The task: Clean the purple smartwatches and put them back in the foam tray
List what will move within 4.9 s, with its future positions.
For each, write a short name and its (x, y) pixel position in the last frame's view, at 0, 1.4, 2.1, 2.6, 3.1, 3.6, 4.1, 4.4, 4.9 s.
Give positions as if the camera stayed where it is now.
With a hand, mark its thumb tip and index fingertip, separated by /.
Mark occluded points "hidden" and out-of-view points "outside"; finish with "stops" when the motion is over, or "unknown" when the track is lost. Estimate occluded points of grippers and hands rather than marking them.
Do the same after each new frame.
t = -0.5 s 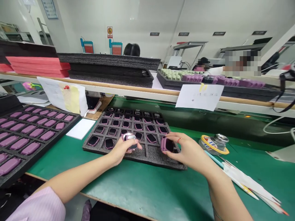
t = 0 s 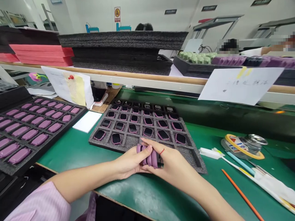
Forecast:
stack of purple smartwatches: (148, 156) (151, 160) (152, 161) (152, 163) (154, 169) (156, 163) (150, 160) (144, 148) (145, 149)
left hand: (153, 143)/(156, 153) (165, 156)/(157, 162) (168, 177)/(166, 162) (167, 180)/(163, 155) (165, 178)/(172, 164) (168, 187)/(164, 155) (165, 179)/(156, 157) (155, 162)/(144, 134) (155, 160)/(149, 136)
right hand: (147, 163)/(141, 139) (145, 164)/(154, 133) (143, 167)/(161, 133) (180, 149)/(162, 129) (144, 174)/(150, 135) (145, 172)/(157, 137) (139, 172)/(154, 131) (215, 159)/(214, 159) unknown

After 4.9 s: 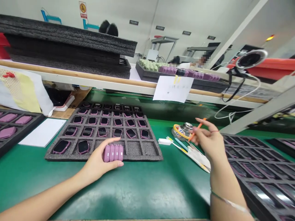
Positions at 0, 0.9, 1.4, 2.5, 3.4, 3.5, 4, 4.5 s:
orange plastic stick: hidden (170, 131) (137, 145) (139, 148) (139, 147) (139, 149) (139, 153) (138, 160)
left hand: (122, 162)/(117, 139) (125, 168)/(119, 148) (125, 165)/(118, 148) stops

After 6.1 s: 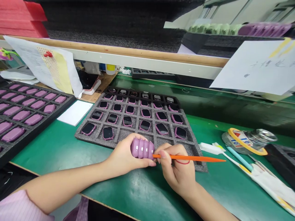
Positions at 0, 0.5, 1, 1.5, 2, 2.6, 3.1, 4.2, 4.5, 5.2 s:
orange plastic stick: (189, 158) (189, 159) (188, 159) (183, 155) (176, 151) (177, 151) (183, 154) (164, 143) outside outside
right hand: (159, 152)/(161, 160) (159, 152)/(161, 160) (158, 154)/(160, 162) (157, 150)/(158, 160) (155, 151)/(159, 161) (155, 150)/(157, 160) (160, 151)/(161, 160) (147, 140)/(154, 145) (280, 111)/(266, 112) (283, 122)/(278, 128)

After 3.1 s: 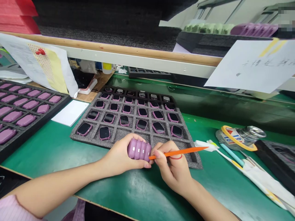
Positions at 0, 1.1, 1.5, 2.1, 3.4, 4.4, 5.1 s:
orange plastic stick: (179, 152) (160, 142) (293, 126) outside (179, 155) (179, 158) (177, 157)
right hand: (156, 150)/(157, 159) (144, 139)/(150, 144) (268, 108)/(255, 109) (271, 119)/(266, 124) (151, 151)/(154, 159) (146, 152)/(150, 161) (147, 151)/(149, 160)

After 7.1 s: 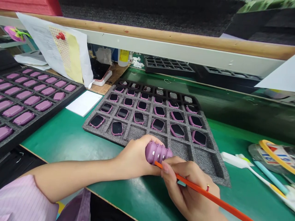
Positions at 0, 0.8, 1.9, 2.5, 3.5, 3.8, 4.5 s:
orange plastic stick: (205, 193) (211, 191) outside (240, 199) stops
folded white wipe: (234, 160) (234, 160) (234, 160) (234, 157) (168, 161) (169, 159) (175, 159)
right hand: (162, 161)/(167, 174) (164, 158)/(169, 173) (290, 152)/(272, 170) (232, 152)/(230, 153) (176, 164)/(172, 162) stops

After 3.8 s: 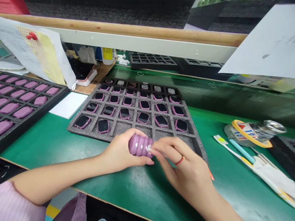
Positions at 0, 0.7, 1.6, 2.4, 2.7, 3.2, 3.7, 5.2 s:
stack of purple smartwatches: (141, 147) (138, 146) (139, 145) (139, 147) (139, 146) (138, 145) (139, 146) (136, 143)
folded white wipe: (150, 149) (155, 149) (153, 151) (154, 148) (146, 154) (142, 154) (144, 144) (135, 154)
right hand: (155, 151)/(150, 150) (154, 151)/(150, 150) (153, 151)/(149, 150) (155, 149)/(151, 148) (152, 155)/(147, 155) (149, 152)/(140, 152) (148, 144)/(144, 144) (144, 151)/(135, 152)

